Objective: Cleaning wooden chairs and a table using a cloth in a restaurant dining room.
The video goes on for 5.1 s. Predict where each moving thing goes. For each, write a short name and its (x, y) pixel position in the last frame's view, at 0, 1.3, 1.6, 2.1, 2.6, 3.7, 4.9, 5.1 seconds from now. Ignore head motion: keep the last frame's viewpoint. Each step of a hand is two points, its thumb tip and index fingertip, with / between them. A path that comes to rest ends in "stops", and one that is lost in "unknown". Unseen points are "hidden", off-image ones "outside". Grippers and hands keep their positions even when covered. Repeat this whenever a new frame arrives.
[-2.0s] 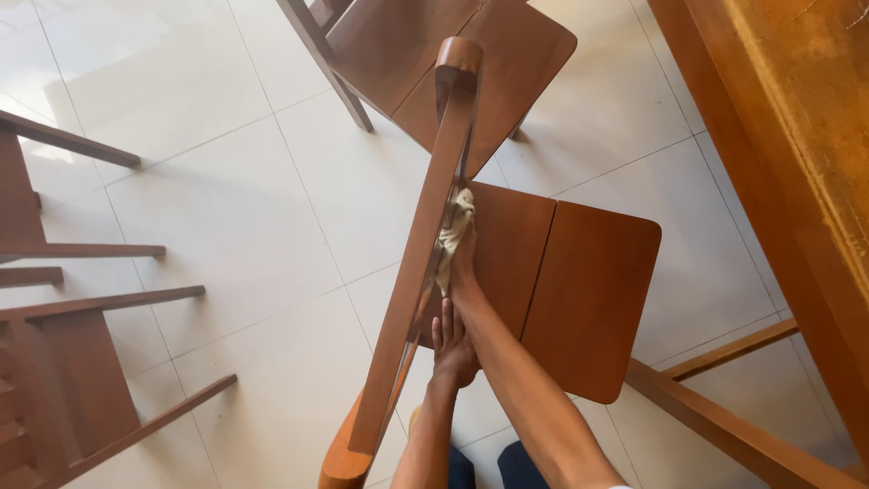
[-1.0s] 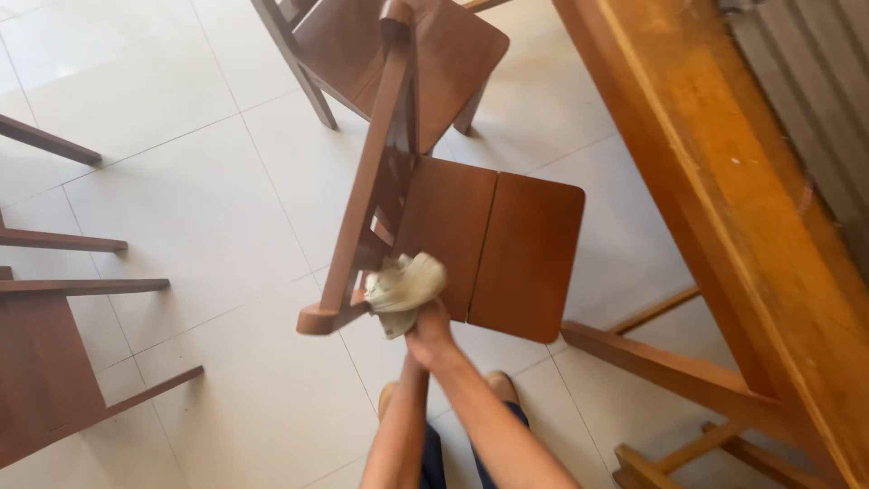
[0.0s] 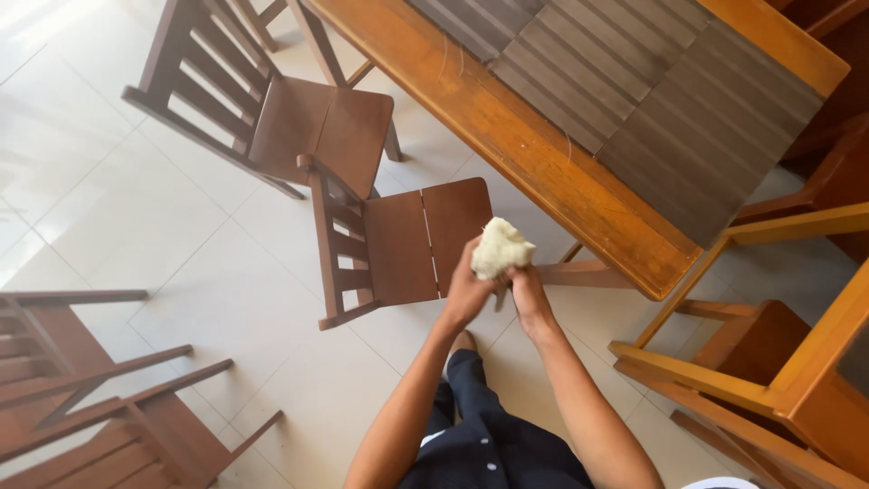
pale yellow cloth: (500, 250) (685, 156) (586, 112) (394, 19) (402, 18) outside (621, 143) (676, 170)
left hand: (509, 271)/(489, 236) (511, 112)/(508, 88) (470, 87)/(462, 68) (337, 23)/(335, 6) (290, 7)/(280, 1) (295, 7)/(291, 6) (463, 93)/(463, 72) (460, 88)/(458, 66)
right hand: (506, 266)/(501, 246) (663, 169)/(695, 152) (560, 134)/(588, 116) (388, 71)/(378, 37) (397, 75)/(400, 38) (339, 57)/(328, 8) (588, 195)/(604, 149) (631, 211)/(656, 176)

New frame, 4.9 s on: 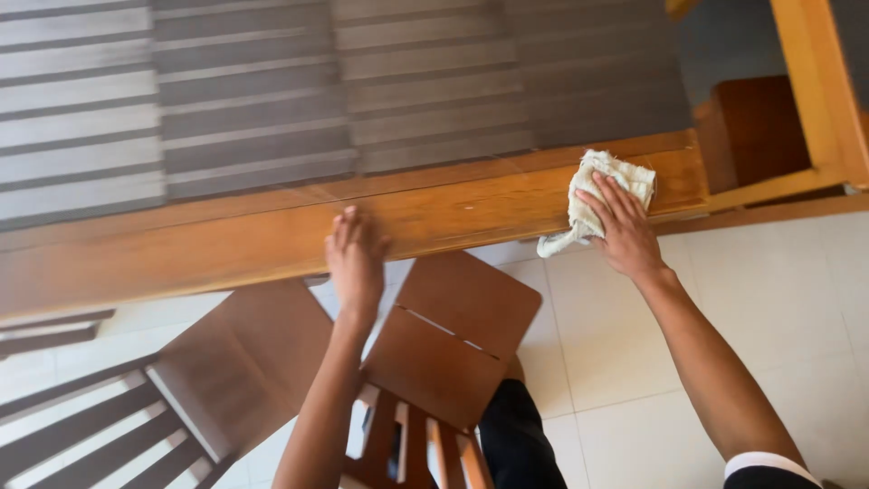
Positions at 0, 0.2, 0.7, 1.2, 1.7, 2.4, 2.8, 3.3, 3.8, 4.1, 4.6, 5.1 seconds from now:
pale yellow cloth: (608, 196) (681, 188) (727, 260) (393, 356) (127, 253) stops
brown wooden slat-back chair: (428, 374) (428, 374) (428, 374) (428, 374) (428, 374) (442, 405) (466, 398) (479, 395) (520, 364) (549, 354) (561, 343) (582, 351)
left hand: (385, 239)/(366, 216) (380, 243)/(359, 221) (437, 280)/(428, 252) (394, 355)/(394, 324) (189, 317)/(202, 298) (362, 388)/(370, 393) (391, 398)/(375, 416) (423, 409)/(400, 411) (457, 372)/(443, 380) (500, 380)/(497, 390) (501, 370)/(508, 385) (573, 435)/(574, 406)
right hand: (588, 240)/(579, 191) (644, 227)/(651, 181) (734, 259)/(741, 252) (461, 355)/(419, 345) (490, 402)/(454, 374) (530, 458)/(517, 440) (516, 486)/(505, 480) (529, 488)/outside (603, 430)/(593, 424) (654, 399)/(643, 391) (676, 371)/(659, 362) (675, 433)/(648, 392)

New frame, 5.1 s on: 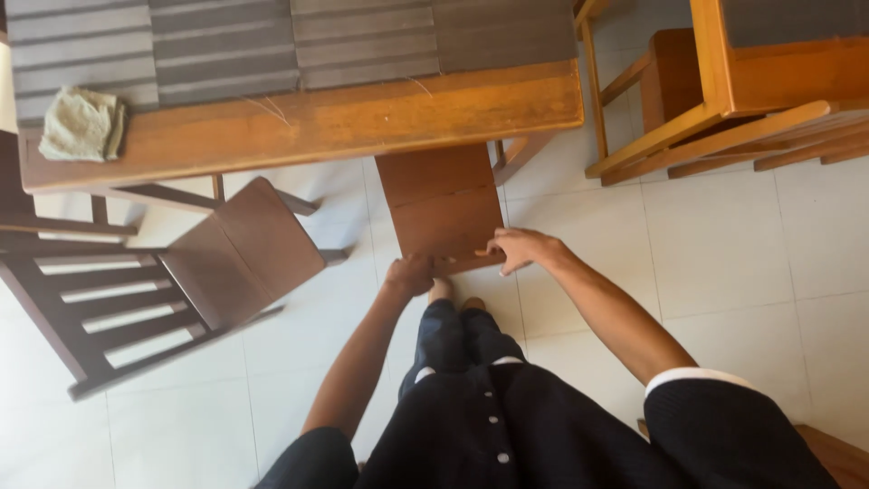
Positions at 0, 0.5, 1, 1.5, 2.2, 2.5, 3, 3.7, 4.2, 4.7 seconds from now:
brown wooden slat-back chair: (448, 231) (438, 213) (459, 175) (454, 159) (459, 175) (460, 185) (477, 175) (483, 167) stops
left hand: (426, 284)/(433, 267) (399, 269)/(419, 250) (426, 225)/(444, 203) (410, 185)/(416, 167) (392, 192)/(393, 196) (386, 180)/(386, 172) (406, 169)/(411, 165) (376, 168)/(375, 174) (351, 234)/(352, 221) (235, 265)/(239, 250)
right hand: (503, 280)/(490, 255) (488, 259)/(465, 242) (515, 199)/(490, 193) (499, 177)/(482, 164) (532, 171)/(527, 179) (532, 180)/(528, 184) (553, 150)/(556, 168) (569, 137)/(573, 159) (496, 193)/(495, 191) (322, 209)/(328, 194)

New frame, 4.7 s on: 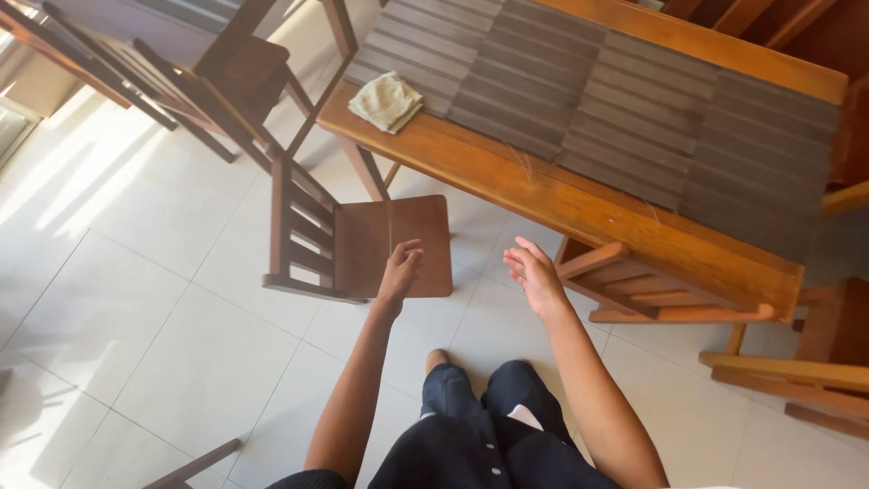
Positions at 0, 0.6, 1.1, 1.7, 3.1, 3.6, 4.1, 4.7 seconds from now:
pale yellow cloth: (386, 103) (386, 103) (356, 113) (364, 215) (410, 265) (419, 274) (430, 317) (446, 262)
left hand: (419, 255)/(420, 244) (375, 179)/(374, 175) (367, 141)/(346, 153) (373, 235)/(386, 234) (433, 333)/(409, 311) (433, 332)/(410, 309) (421, 321)/(407, 310) (423, 324)/(405, 310)
right hand: (519, 251)/(517, 240) (412, 155)/(409, 153) (420, 168)/(418, 166) (408, 233)/(410, 232) (411, 269)/(415, 254) (430, 278)/(424, 264) (430, 332)/(430, 313) (442, 265)/(453, 249)

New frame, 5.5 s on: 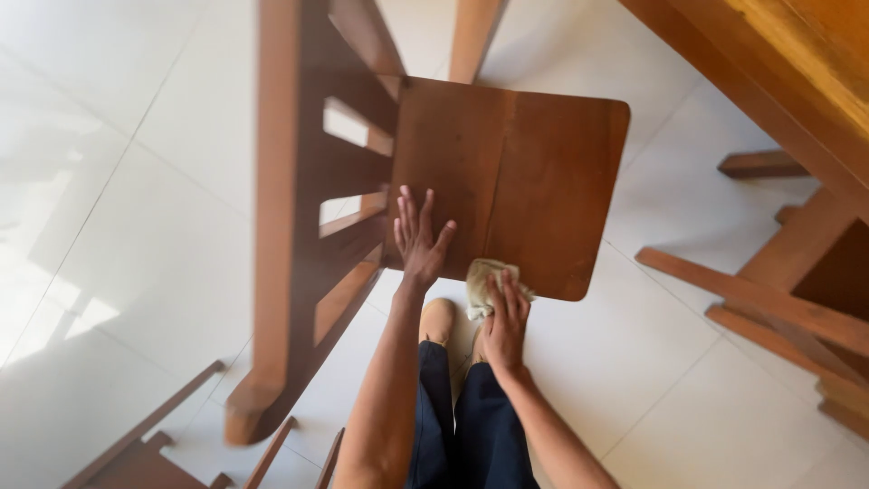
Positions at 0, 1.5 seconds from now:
pale yellow cloth: (492, 287) (320, 172)
left hand: (454, 223)/(427, 191) (303, 203)/(306, 192)
right hand: (492, 307)/(498, 276) (298, 179)/(327, 148)

